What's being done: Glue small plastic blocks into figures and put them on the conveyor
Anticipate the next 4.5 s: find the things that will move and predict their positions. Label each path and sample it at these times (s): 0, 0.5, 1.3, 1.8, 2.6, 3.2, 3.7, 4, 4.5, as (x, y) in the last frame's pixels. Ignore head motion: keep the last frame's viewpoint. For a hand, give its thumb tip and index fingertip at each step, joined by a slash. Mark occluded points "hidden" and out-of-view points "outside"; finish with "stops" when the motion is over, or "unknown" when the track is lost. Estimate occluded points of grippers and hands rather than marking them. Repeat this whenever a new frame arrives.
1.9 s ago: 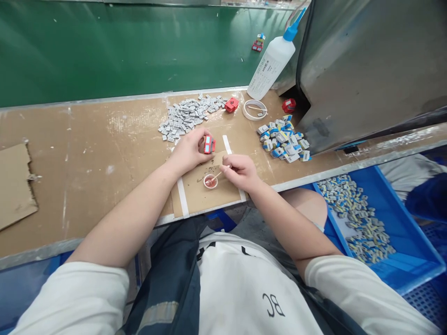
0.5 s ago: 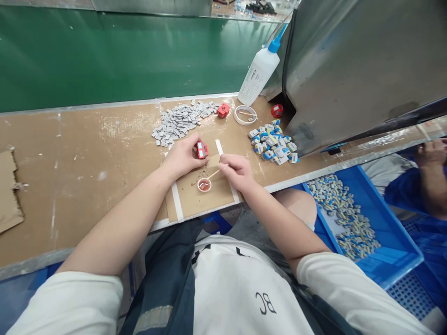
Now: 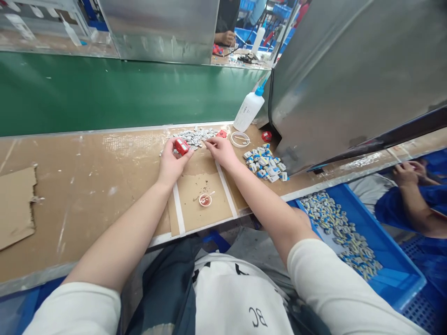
red plastic toy figure: (181, 146) (185, 149) (186, 152) stops
small flat grey plastic piece: hidden (201, 142) (193, 147) (191, 148) (191, 151) hidden hidden hidden (190, 153)
left hand: (194, 151)/(184, 143) (195, 153)/(187, 145) (195, 156)/(188, 149) (193, 156)/(188, 148) (190, 154)/(189, 149) (190, 158)/(189, 152) (190, 156)/(189, 149) (190, 158)/(189, 149) (186, 160)/(187, 150)
right hand: (205, 144)/(203, 147) (200, 142)/(199, 144) (193, 145)/(195, 149) (193, 149)/(192, 152) (192, 153)/(195, 154) (191, 156)/(197, 163) stops

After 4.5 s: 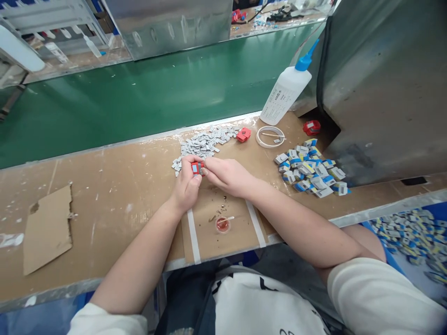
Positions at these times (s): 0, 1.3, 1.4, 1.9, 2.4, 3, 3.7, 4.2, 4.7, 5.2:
small flat grey plastic piece: (203, 166) hidden hidden hidden (202, 167) (193, 172) hidden hidden hidden hidden
left hand: (198, 175)/(199, 162) (199, 175)/(199, 166) (200, 176)/(199, 167) (202, 180)/(199, 169) (199, 169)/(198, 164) (184, 151)/(208, 159) (201, 165)/(203, 173) (194, 162)/(201, 170) (189, 167)/(199, 163) (202, 176)/(201, 159)
right hand: (201, 172)/(209, 176) (201, 176)/(207, 179) (201, 177)/(206, 179) (201, 180)/(210, 182) (202, 166)/(210, 179) (197, 178)/(199, 177) (205, 162)/(197, 158) (206, 165)/(193, 159) (200, 174)/(207, 177) (205, 174)/(209, 175)

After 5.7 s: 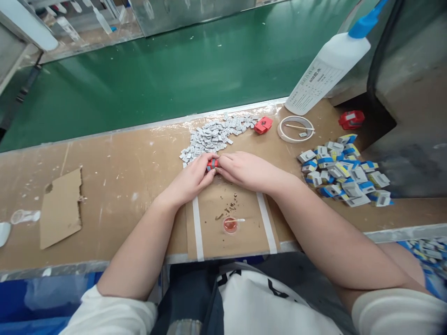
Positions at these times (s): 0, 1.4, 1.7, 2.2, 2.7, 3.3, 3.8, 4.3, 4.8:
red plastic toy figure: (212, 165) (209, 165) (209, 160) (211, 155) (211, 161) (216, 159) (216, 162) (216, 163) (209, 161)
left hand: (215, 171)/(219, 160) (210, 172)/(214, 162) (214, 168)/(216, 154) (211, 161)/(209, 149) (211, 165)/(212, 151) (212, 166)/(218, 153) (213, 168)/(219, 155) (214, 170)/(219, 155) (208, 166)/(212, 153)
right hand: (217, 171)/(223, 171) (217, 171)/(221, 174) (217, 164)/(222, 168) (214, 161)/(205, 141) (213, 165)/(206, 140) (216, 166)/(212, 136) (217, 167)/(211, 136) (219, 170)/(210, 136) (214, 173)/(207, 137)

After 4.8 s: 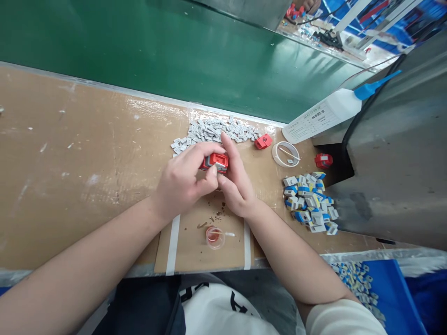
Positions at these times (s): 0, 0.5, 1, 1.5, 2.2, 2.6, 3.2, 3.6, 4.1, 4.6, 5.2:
red plastic toy figure: (216, 162) (217, 161) (228, 164) (221, 184) (225, 182) (225, 180) (228, 181) (221, 177) (223, 180) (221, 168) (229, 180)
left hand: (213, 167)/(223, 154) (213, 166)/(221, 152) (219, 170)/(220, 166) (215, 183)/(209, 190) (216, 183)/(211, 184) (216, 185)/(209, 179) (218, 184)/(215, 184) (215, 181)/(206, 184) (216, 182)/(208, 185) (219, 176)/(220, 160) (231, 194)/(235, 174)
right hand: (218, 177)/(221, 134) (215, 174)/(215, 139) (227, 172)/(216, 156) (220, 175)/(203, 159) (227, 176)/(205, 159) (231, 183)/(207, 160) (233, 187)/(208, 161) (226, 173)/(206, 156) (223, 171)/(204, 158) (229, 178)/(216, 140) (266, 187)/(262, 161)

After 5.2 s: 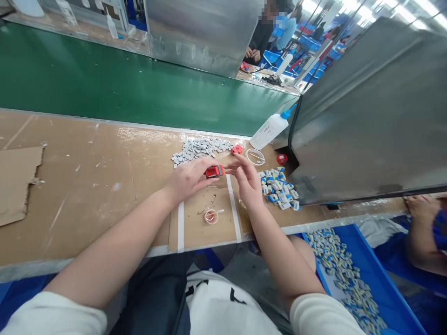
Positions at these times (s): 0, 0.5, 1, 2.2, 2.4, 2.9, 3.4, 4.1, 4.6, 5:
red plastic toy figure: (214, 171) (209, 172) (213, 181) (214, 183) (215, 184) stops
thin glue applicator stick: (217, 212) (219, 211) (221, 210) (218, 212) (218, 215) (227, 213) (233, 185) (232, 189) (229, 198) (221, 211)
left hand: (217, 179)/(217, 167) (216, 173)/(214, 164) (221, 194)/(220, 175) (218, 194)/(221, 179) (220, 196)/(221, 181) stops
right hand: (237, 173)/(233, 159) (223, 215)/(224, 211) (222, 213)/(229, 219) (218, 214)/(222, 215) (217, 215)/(228, 219) (232, 207)/(240, 217) (244, 182)/(242, 193) (241, 184)/(243, 195) (238, 195)/(240, 203) (221, 210)/(231, 215)

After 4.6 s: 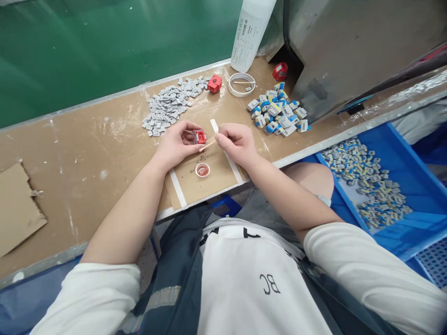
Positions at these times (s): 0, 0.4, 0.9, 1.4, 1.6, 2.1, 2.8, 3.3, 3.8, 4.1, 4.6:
thin glue applicator stick: (209, 145) (206, 162) (211, 137) (209, 131) (210, 132) (209, 136) (210, 131) (210, 133) (211, 135) (214, 146) (207, 165)
right hand: (213, 136)/(226, 147) (204, 161)/(219, 163) (218, 128)/(231, 143) (214, 121)/(225, 138) (212, 123)/(225, 139) (215, 127)/(226, 140) (215, 125)/(226, 139) (213, 128)/(224, 140) (215, 129)/(227, 141) (219, 136)/(231, 149) (207, 162)/(224, 164)

